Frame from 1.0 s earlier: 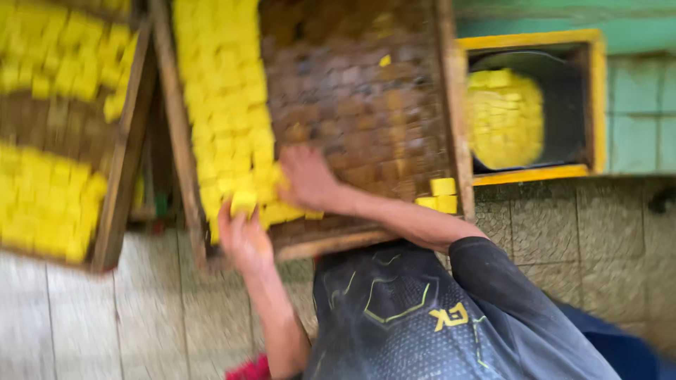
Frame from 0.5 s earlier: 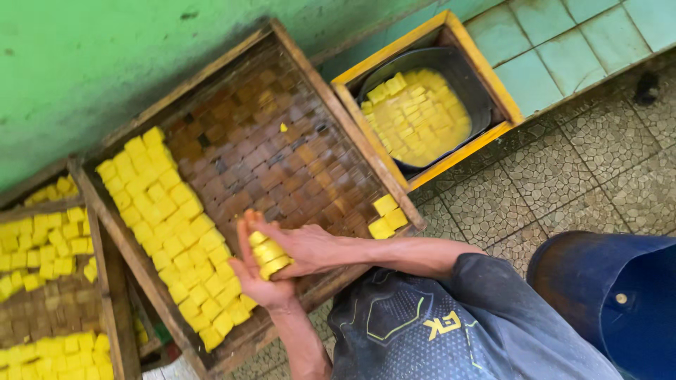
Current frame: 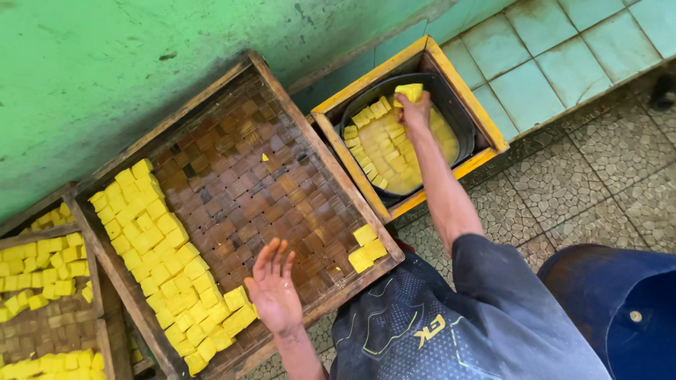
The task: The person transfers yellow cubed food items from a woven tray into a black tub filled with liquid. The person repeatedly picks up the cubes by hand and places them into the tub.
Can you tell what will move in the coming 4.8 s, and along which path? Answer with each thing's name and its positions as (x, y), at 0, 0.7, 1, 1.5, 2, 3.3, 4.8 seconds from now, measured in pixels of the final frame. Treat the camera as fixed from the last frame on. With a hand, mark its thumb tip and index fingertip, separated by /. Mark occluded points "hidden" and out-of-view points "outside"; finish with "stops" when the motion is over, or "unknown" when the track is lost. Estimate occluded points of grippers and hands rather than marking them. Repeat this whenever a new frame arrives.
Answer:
stack of yellow tofu cubes: (409, 93) (392, 98) stops
stack of yellow tofu cubes: (146, 176) (146, 176) (146, 176) (146, 176) (145, 205) (178, 301) hidden
left hand: (242, 281)/(266, 249) (239, 309)/(225, 308) (232, 312)/(217, 310) (207, 312)/(199, 307) (113, 270)/(117, 260) (137, 333)/(140, 310) (226, 272)/(232, 259)
right hand: (392, 89)/(407, 84) (269, 123)/(266, 96) (124, 180)/(127, 161) (97, 196)/(86, 176) (116, 244)/(94, 223) (165, 280)/(144, 267) (382, 194)/(400, 178)

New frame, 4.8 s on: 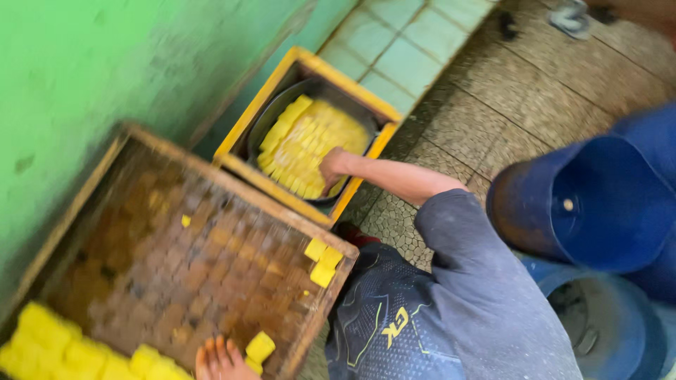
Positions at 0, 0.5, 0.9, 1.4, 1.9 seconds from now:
left hand: (196, 356)/(198, 338) (173, 323)/(175, 308) unknown
right hand: (323, 201)/(333, 179) (302, 192)/(308, 172) (296, 209)/(302, 204) (299, 208)/(303, 206) (212, 225)/(203, 214)

